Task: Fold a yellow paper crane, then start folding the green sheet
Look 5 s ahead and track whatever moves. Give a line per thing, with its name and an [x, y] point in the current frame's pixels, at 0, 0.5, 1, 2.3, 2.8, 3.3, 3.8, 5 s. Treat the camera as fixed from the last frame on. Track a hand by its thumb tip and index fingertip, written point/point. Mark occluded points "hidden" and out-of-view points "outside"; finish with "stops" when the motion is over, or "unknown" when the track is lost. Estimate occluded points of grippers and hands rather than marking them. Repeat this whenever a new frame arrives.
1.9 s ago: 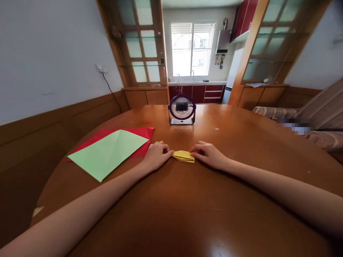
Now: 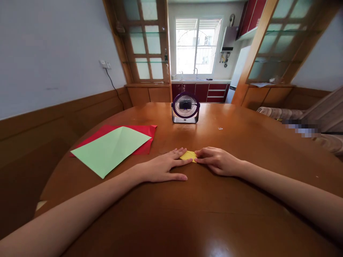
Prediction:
yellow paper crane: [188, 156] [188, 156] [186, 155] [185, 148] [190, 146] [191, 146] [187, 150] [184, 145]
left hand: [185, 179]/[194, 161] [179, 166]/[188, 161] [172, 149]/[171, 157] [180, 143]/[178, 148] [182, 148]/[180, 148] [176, 146]/[174, 142] [187, 152]/[187, 151] [186, 147]/[186, 148]
right hand: [206, 163]/[194, 163] [206, 165]/[195, 164] [207, 164]/[194, 164] [193, 151]/[191, 152] [196, 145]/[196, 151] [199, 145]/[202, 146] [192, 154]/[192, 151] [193, 146]/[186, 145]

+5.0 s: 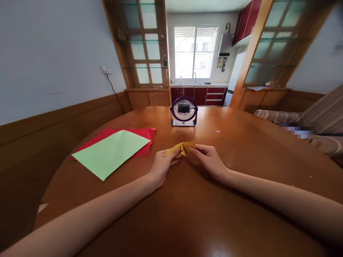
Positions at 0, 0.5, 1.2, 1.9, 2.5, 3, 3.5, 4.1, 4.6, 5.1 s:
yellow paper crane: [182, 148] [182, 147] [182, 148] [183, 156] [182, 154] [185, 158] [185, 157] [183, 155] [182, 151] [180, 147]
left hand: [184, 150]/[184, 150] [179, 146]/[180, 145] [180, 147]/[180, 146] [182, 154]/[185, 148] [183, 150]/[184, 149] [183, 151]/[184, 150] [183, 154]/[186, 149] [180, 147]/[181, 147] [181, 148]/[182, 149] [177, 149]/[179, 148]
right hand: [190, 149]/[184, 147] [192, 147]/[192, 144] [189, 152]/[190, 145] [187, 161]/[179, 159] [186, 160]/[181, 160] [186, 163]/[182, 159] [184, 161]/[183, 154] [183, 159]/[182, 159] [185, 159]/[185, 163] [191, 148]/[191, 160]

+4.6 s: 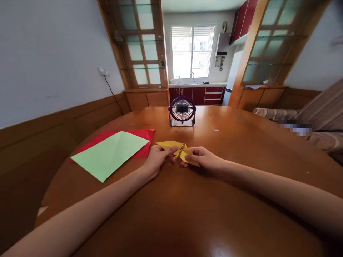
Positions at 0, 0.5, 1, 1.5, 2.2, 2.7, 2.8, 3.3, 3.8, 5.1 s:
yellow paper crane: [181, 151] [178, 147] [181, 147] [180, 150] [181, 155] [183, 149] [180, 147] [180, 143] [180, 151] [183, 148]
left hand: [179, 147]/[180, 149] [175, 149]/[177, 148] [174, 142]/[177, 145] [178, 145]/[177, 147] [180, 147]/[179, 149] [172, 141]/[173, 144] [169, 140]/[169, 143] [163, 137]/[161, 140] [165, 142]/[163, 136] [177, 150]/[179, 150]
right hand: [183, 159]/[184, 162] [189, 147]/[190, 159] [189, 146]/[198, 159] [187, 150]/[196, 162] [184, 160]/[186, 163] [189, 151]/[197, 161] [191, 151]/[196, 159] [198, 147]/[207, 151] [201, 150]/[198, 152] [189, 149]/[186, 148]

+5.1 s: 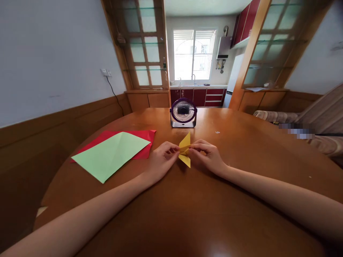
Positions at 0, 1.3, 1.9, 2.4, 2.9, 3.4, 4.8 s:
yellow paper crane: [185, 150] [185, 153] [185, 153] [187, 153] [188, 156] stops
left hand: [178, 152]/[180, 151] [181, 155]/[181, 156] [181, 155]/[181, 155] [184, 155]/[185, 157] [185, 153]/[186, 157] [184, 151]/[183, 157] [189, 157]/[186, 159]
right hand: [191, 151]/[188, 150] [191, 154]/[186, 152] [192, 154]/[185, 152] [191, 155]/[184, 153] [190, 156]/[183, 152] [189, 156]/[184, 154] [189, 158]/[185, 158]

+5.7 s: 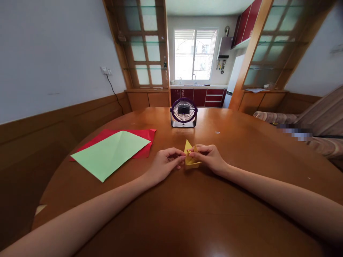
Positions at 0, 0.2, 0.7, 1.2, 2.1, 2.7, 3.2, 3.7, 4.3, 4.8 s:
left hand: [187, 158]/[186, 159] [186, 158]/[186, 159] [185, 159]/[185, 158] [185, 157]/[185, 159] [185, 157]/[184, 157] [188, 159]/[184, 160] [183, 160]/[181, 162] [184, 158]/[179, 152] [185, 158]/[179, 157] [186, 161]/[182, 160]
right hand: [190, 156]/[187, 153] [190, 156]/[188, 156] [190, 157]/[188, 156] [190, 157]/[188, 156] [190, 157]/[188, 157] [189, 160]/[187, 161] [188, 161]/[189, 164] [188, 160]/[188, 163] [187, 159]/[185, 161] [188, 155]/[188, 158]

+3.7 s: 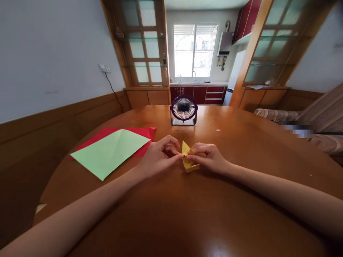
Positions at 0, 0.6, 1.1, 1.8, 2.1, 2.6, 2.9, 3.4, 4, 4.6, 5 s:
left hand: [184, 156]/[179, 150] [185, 156]/[178, 155] [186, 159]/[182, 158] [186, 156]/[182, 159] [185, 154]/[183, 159] [186, 154]/[186, 158] [185, 155]/[186, 160] [184, 153]/[182, 160] [184, 154]/[183, 160] [183, 154]/[182, 159] [181, 152]/[181, 154]
right hand: [188, 158]/[188, 161] [187, 157]/[185, 158] [188, 153]/[188, 156] [189, 152]/[189, 158] [189, 151]/[189, 158] [189, 152]/[190, 159] [189, 153]/[189, 159] stops

